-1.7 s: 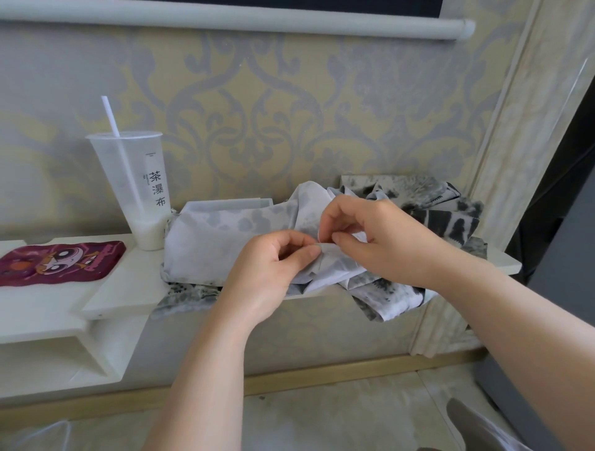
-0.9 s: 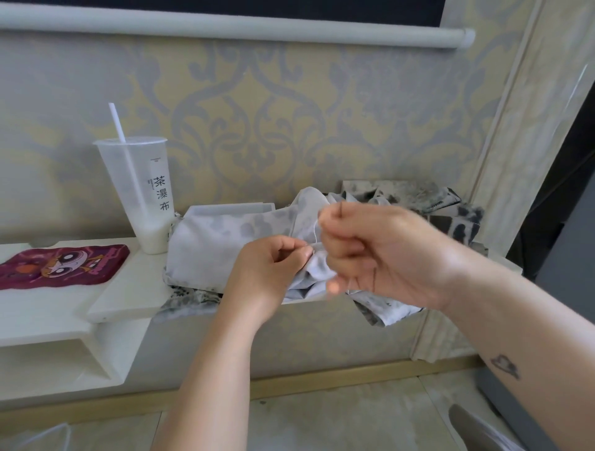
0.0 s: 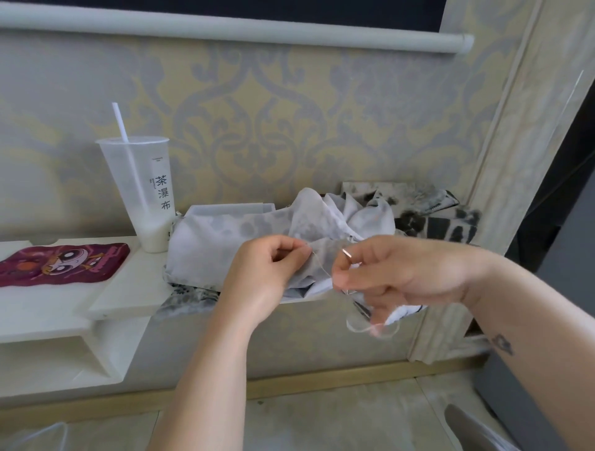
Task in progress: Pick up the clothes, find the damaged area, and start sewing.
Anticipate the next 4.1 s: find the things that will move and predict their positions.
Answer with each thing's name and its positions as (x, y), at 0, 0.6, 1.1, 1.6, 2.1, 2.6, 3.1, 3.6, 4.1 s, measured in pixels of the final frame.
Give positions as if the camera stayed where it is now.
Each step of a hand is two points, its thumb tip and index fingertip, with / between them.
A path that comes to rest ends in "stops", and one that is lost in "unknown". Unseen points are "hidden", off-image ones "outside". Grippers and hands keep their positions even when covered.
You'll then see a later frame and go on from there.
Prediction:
sewing needle with white thread: (348, 255) (340, 202) (338, 231) (326, 235) (343, 222) (372, 179) (315, 245) (316, 251) (317, 251)
left hand: (306, 245)/(312, 252) (303, 241)/(309, 249) (304, 236)/(309, 241) (297, 238)/(303, 242) (300, 236)/(305, 240) (310, 236)/(313, 240) stops
right hand: (329, 285)/(343, 293) (327, 207)/(338, 225) (307, 256)/(319, 261) (307, 297)/(320, 302) (332, 232)/(350, 242) (350, 193)/(350, 185) (320, 247)/(322, 256) (326, 251)/(328, 262) (325, 251)/(323, 258)

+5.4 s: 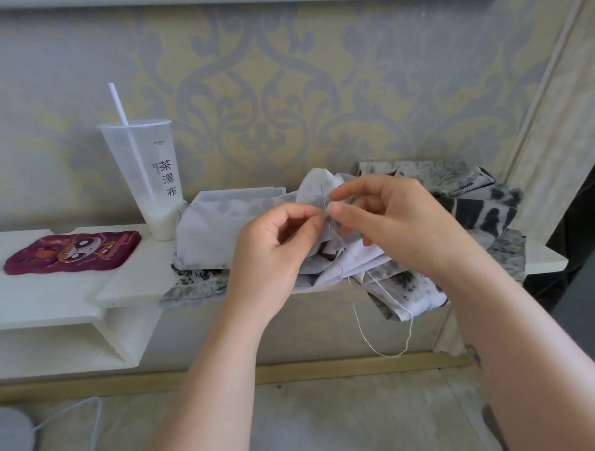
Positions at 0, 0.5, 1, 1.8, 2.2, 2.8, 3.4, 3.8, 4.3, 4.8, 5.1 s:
gray and black patterned garment: (333, 236) (339, 239) (342, 233) (337, 234) (336, 234) (336, 238) (341, 237) (353, 240) (349, 239) stops
sewing needle with white thread: (324, 199) (363, 162) (348, 170) (350, 166) (353, 140) (351, 192) (363, 181) (369, 191) (329, 191) (347, 241) (351, 243)
left hand: (323, 215)/(333, 216) (330, 222)/(340, 228) (332, 232)/(340, 240) (327, 236)/(337, 243) (329, 237)/(335, 243) (317, 221)/(329, 227) (340, 247)/(342, 249) (346, 244)/(350, 252) (343, 252)/(348, 257) stops
right hand: (325, 202)/(327, 204) (356, 177)/(347, 194) (365, 174)/(370, 194) (352, 176)/(356, 195) (362, 145)/(358, 163) (364, 211)/(358, 220) (365, 186)/(366, 197) (369, 195)/(370, 207) (346, 198)/(341, 206) (368, 230)/(351, 235) (377, 228)/(353, 238)

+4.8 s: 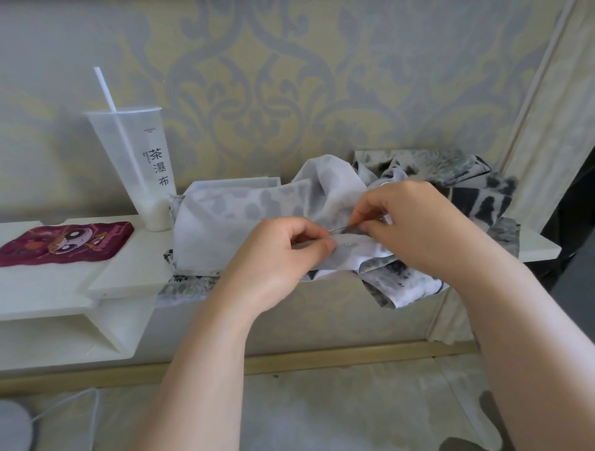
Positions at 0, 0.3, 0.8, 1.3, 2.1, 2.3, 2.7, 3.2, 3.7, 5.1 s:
gray and black patterned garment: (340, 228) (340, 228) (340, 228) (340, 228) (328, 235) (332, 229) (322, 228) (328, 226) (321, 226) (320, 223)
sewing needle with white thread: (341, 229) (345, 231) (344, 231) (342, 234) (311, 221) (328, 195) (334, 173) (351, 211) (349, 207) (344, 196)
left hand: (336, 239)/(338, 244) (335, 238)/(337, 244) (334, 239)/(336, 244) (332, 241)/(336, 248) (314, 225)/(324, 227) (310, 219)/(317, 225) (309, 223)/(321, 229) (311, 217)/(319, 222) (307, 220)/(318, 229) (311, 215)/(316, 221)
right hand: (362, 218)/(345, 223) (371, 216)/(347, 226) (366, 222)/(347, 231) (357, 226)/(343, 234) (314, 234)/(310, 237) (325, 192)/(333, 194) (322, 191)/(330, 198) (329, 236)/(341, 245) (316, 240)/(339, 260) (304, 231)/(323, 233)

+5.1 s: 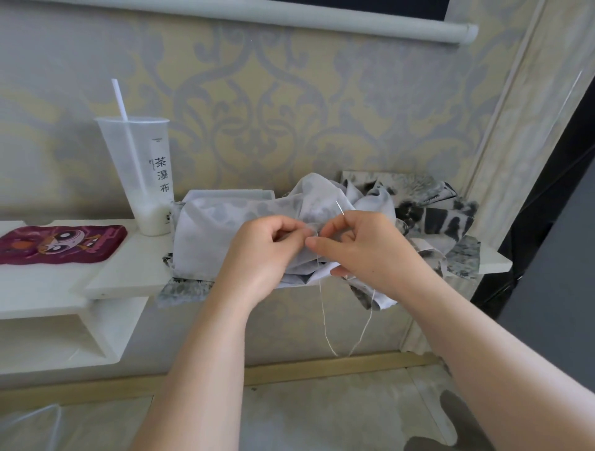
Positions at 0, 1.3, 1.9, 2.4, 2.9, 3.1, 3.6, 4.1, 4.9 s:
gray and black patterned garment: (318, 232) (321, 235) (312, 248) (314, 241) (313, 239) (314, 239) (315, 238) (311, 237) (328, 235)
sewing needle with white thread: (340, 209) (354, 211) (299, 165) (308, 230) (313, 244) (313, 246) (313, 243) (310, 224) (323, 183)
left hand: (310, 225)/(315, 230) (299, 227)/(303, 231) (291, 227)/(289, 247) (297, 230)/(302, 234) (296, 230)/(301, 234) (297, 231)/(303, 232) (306, 230)/(312, 232) (299, 210)/(306, 212) (311, 216)/(319, 220)
right hand: (304, 238)/(320, 241) (340, 219)/(356, 231) (307, 183)/(280, 198) (319, 223)/(320, 230) (321, 252)/(315, 256) (320, 253)/(315, 256) (318, 247)/(313, 253) (309, 248)/(307, 240) (311, 198)/(317, 214)

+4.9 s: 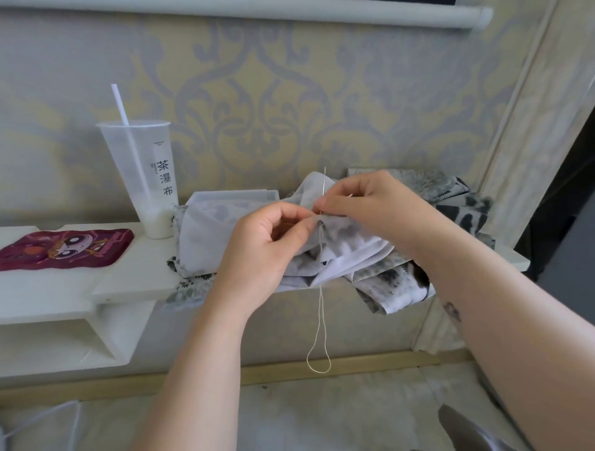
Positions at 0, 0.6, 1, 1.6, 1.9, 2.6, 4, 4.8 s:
gray and black patterned garment: (330, 238) (327, 237) (326, 235) (324, 235) (316, 237) (325, 239) (322, 240) (317, 237)
sewing needle with white thread: (324, 184) (330, 165) (329, 152) (345, 141) (318, 197) (330, 230) (328, 239) (301, 228)
left hand: (313, 219)/(320, 223) (306, 225)/(313, 229) (307, 228)/(313, 232) (302, 225)/(309, 232) (300, 222)/(306, 228) (314, 245)/(317, 250) (310, 246)/(315, 249) (302, 231)/(308, 235)
right hand: (312, 200)/(319, 216) (330, 182)/(335, 198) (333, 160)/(339, 183) (354, 145)/(349, 169) (328, 196)/(332, 215) (337, 227)/(334, 236) (339, 234)/(323, 243) (305, 244)/(304, 234)

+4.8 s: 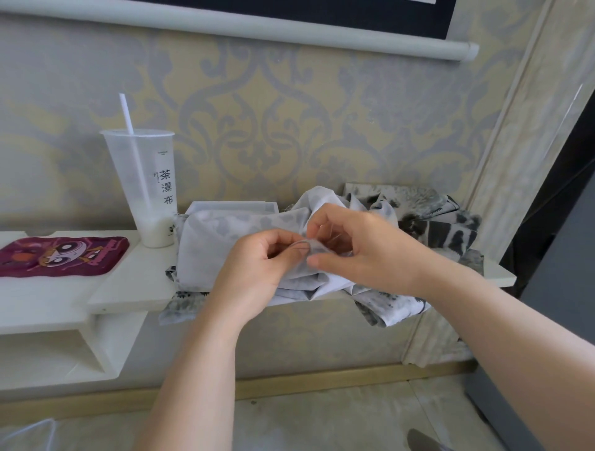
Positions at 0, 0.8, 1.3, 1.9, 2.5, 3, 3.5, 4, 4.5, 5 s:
sewing needle with white thread: (306, 241) (331, 231) (350, 187) (325, 179) (317, 235) (330, 191) (327, 243) (327, 193) (322, 237) (329, 218)
left hand: (305, 243)/(311, 248) (301, 247)/(305, 255) (290, 250)/(294, 258) (290, 252)/(293, 264) (297, 249)/(303, 256) (290, 247)/(294, 258) (294, 246)/(300, 254) (287, 253)/(291, 266) (294, 248)/(297, 254) (294, 246)/(298, 246)
right hand: (310, 256)/(308, 247) (323, 228)/(332, 230) (341, 184)/(351, 192) (317, 167)/(319, 176) (305, 255)/(313, 252) (306, 219)/(311, 234) (302, 264)/(310, 266) (309, 196)/(324, 213) (306, 253)/(304, 237) (318, 238)/(329, 244)

